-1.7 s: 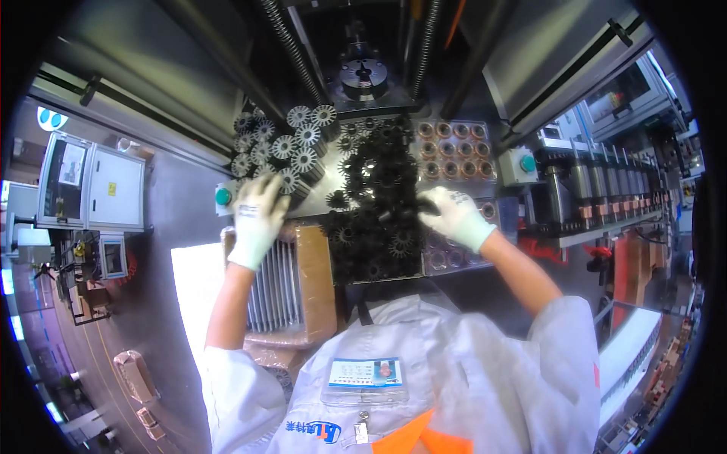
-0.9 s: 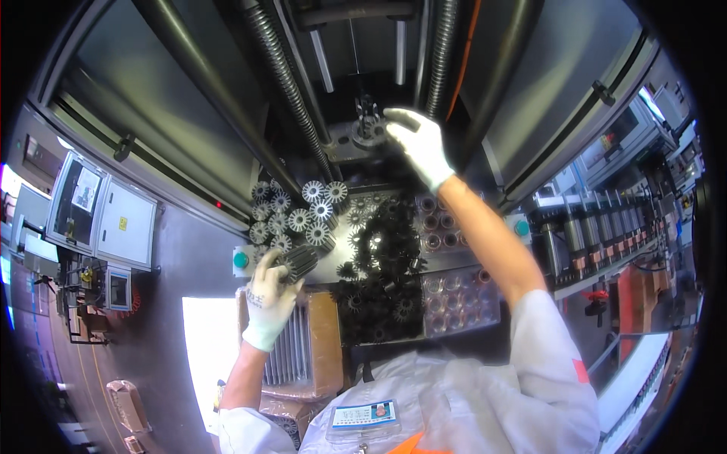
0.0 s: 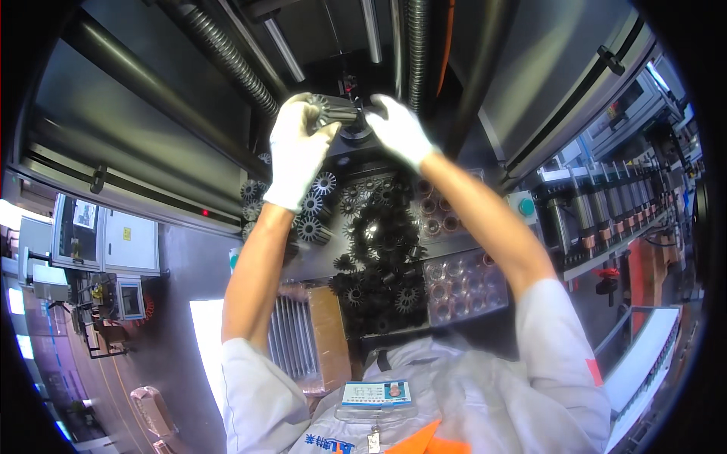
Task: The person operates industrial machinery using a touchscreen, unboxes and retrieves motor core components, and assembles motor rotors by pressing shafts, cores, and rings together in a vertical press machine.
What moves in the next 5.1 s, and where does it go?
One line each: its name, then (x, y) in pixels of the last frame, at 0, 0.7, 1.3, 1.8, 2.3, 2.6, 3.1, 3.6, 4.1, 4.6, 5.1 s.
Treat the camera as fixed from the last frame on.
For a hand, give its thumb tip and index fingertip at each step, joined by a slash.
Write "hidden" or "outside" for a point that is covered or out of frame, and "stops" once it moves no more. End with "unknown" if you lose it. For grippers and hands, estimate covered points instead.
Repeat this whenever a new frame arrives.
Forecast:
slotted steel rotor core: (333, 110) (351, 118) (353, 118) (353, 118) (353, 118) (353, 118) (353, 118) (353, 118) (353, 118) hidden hidden
black plastic star-shaped end cap: hidden (416, 249) (394, 202) (354, 98) (347, 101) (358, 112) (351, 107) (351, 107) (351, 107) hidden hidden
steel shaft: hidden hidden hidden (297, 318) (279, 280) (327, 99) (312, 24) (327, 38) (327, 38) hidden hidden
left hand: (329, 126)/(314, 116) (355, 127)/(347, 113) (289, 307)/(287, 304) (304, 340)/(299, 336) (291, 296)/(287, 289) (346, 128)/(347, 124) (332, 15)/(331, 35) (319, 103)/(276, 69) (353, 395)/(340, 379) outside outside
right hand: (372, 116)/(373, 97) (428, 253)/(422, 243) (401, 204)/(392, 189) (363, 99)/(356, 90) (366, 106)/(349, 87) (377, 121)/(361, 97) (526, 269)/(522, 250) (571, 192)/(577, 167) (526, 206)/(517, 195) outside outside

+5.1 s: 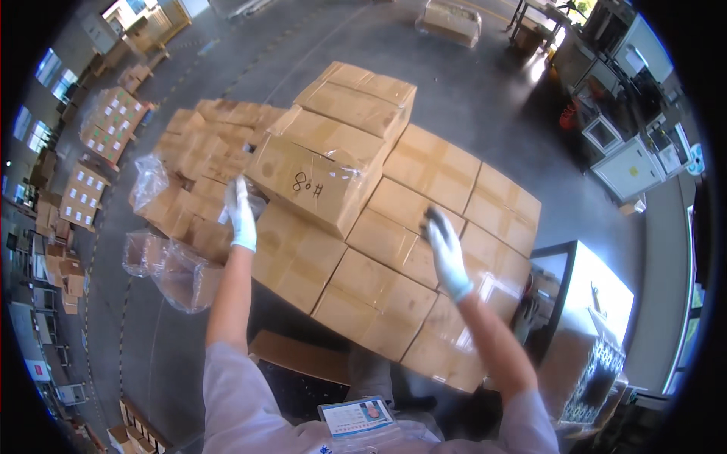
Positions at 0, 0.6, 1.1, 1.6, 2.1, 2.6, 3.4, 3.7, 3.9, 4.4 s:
cardboard box marked 80#: (316, 168) (312, 167) (317, 197) (326, 212) (396, 268) (436, 306) (468, 333) (456, 333) (523, 384) hidden
left hand: (239, 179)/(242, 175) (239, 172)/(245, 166) (271, 279)/(281, 269) (268, 257)/(276, 245) (335, 197)/(351, 208) (346, 341)/(345, 318) (380, 336)/(383, 319) (364, 322)/(357, 301) (532, 388)/(536, 353) outside
right hand: (429, 226)/(431, 209) (364, 158)/(383, 139) (359, 163)/(355, 132) (325, 169)/(347, 161) (423, 327)/(448, 310) (474, 249)/(465, 245) (530, 298)/(510, 300) (513, 295)/(505, 287) (490, 388)/(487, 373) outside

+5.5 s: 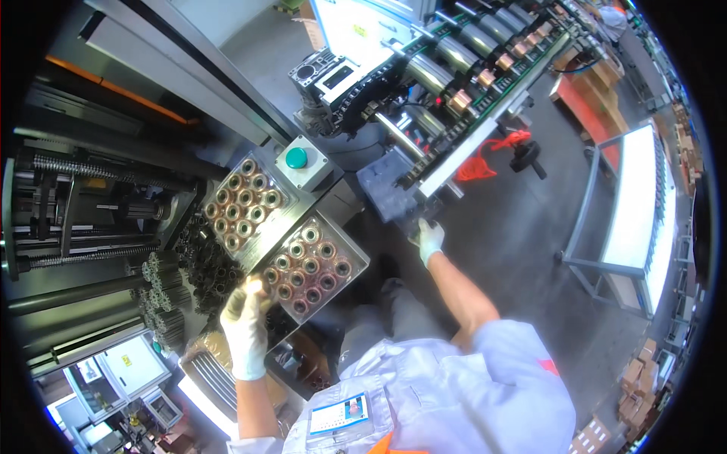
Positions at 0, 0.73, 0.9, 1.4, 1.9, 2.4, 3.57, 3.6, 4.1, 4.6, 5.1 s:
slotted steel rotor core: hidden hidden hidden (104, 239) (94, 298) (361, 96) (161, 293) (161, 293) (161, 293) hidden hidden
slotted steel rotor core: hidden hidden hidden (163, 303) (163, 303) (163, 303) (163, 303) (163, 303) (172, 303) (142, 320) (106, 253)
black plastic star-shaped end cap: hidden hidden hidden (135, 189) (154, 222) hidden hidden hidden hidden hidden hidden
steel shaft: hidden hidden hidden (128, 182) (146, 220) (384, 97) hidden hidden hidden hidden hidden
clear plastic tray: (398, 195) (384, 177) (386, 187) stops
copper commutator ring: (257, 285) (257, 313) (243, 317) (209, 356) (161, 265) hidden hidden hidden hidden hidden hidden
black plastic star-shaped end cap: hidden hidden hidden hidden hidden hidden (205, 262) (207, 260) (198, 274) (109, 207) (132, 203)
left hand: (252, 291)/(257, 287) (255, 317)/(255, 308) (239, 325)/(241, 317) (204, 366)/(206, 358) (162, 273)/(157, 270) (165, 202)/(162, 200) (156, 338)/(149, 331) (155, 332)/(146, 325) (185, 305)/(172, 298) (162, 327)/(147, 328) (117, 259)/(105, 264)
right hand: (420, 218)/(422, 219) (384, 204)/(388, 184) (382, 233)/(382, 227) (144, 220)/(142, 172) (164, 253)/(164, 222) (389, 109)/(413, 84) (206, 266)/(210, 255) (207, 263)/(214, 253) (203, 276)/(196, 264) (110, 199)/(103, 193) (136, 199)/(131, 180)

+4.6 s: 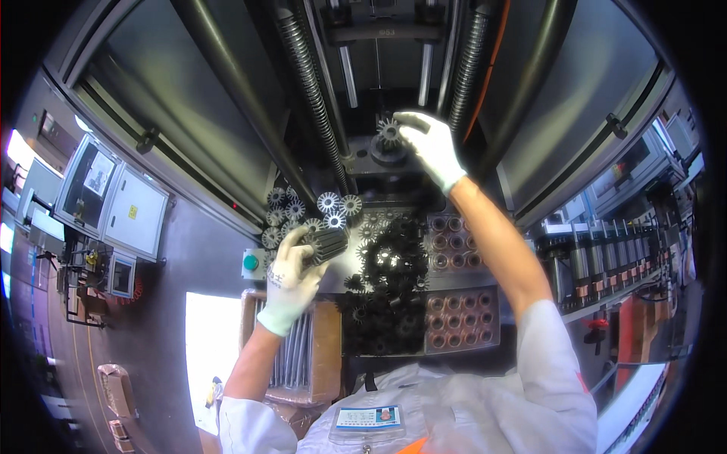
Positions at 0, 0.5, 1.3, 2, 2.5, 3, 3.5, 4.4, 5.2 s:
slotted steel rotor core: (325, 245) (366, 161) (383, 149) (389, 151) stops
black plastic star-shaped end cap: (390, 133) (391, 150) hidden hidden hidden hidden hidden hidden hidden
black plastic star-shaped end cap: hidden hidden (376, 273) (363, 272) (390, 142) stops
steel shaft: hidden hidden hidden hidden (294, 333) (264, 314) (375, 84) (384, 88) (384, 88)
left hand: (326, 266)/(312, 254) (363, 177)/(350, 166) (384, 160)/(379, 134) (311, 323)/(302, 310) (304, 340)/(298, 329) (282, 330)/(280, 323) (394, 102)/(395, 100) (398, 74)/(375, 79) (434, 274)/(430, 263)
right hand: (403, 131)/(395, 117) (405, 154)/(408, 136) (387, 281)/(381, 266) (369, 272)/(365, 272) (404, 149)/(399, 134) (408, 151)/(389, 135) (480, 254)/(472, 239) (546, 263)/(548, 244) (554, 323)/(557, 311)

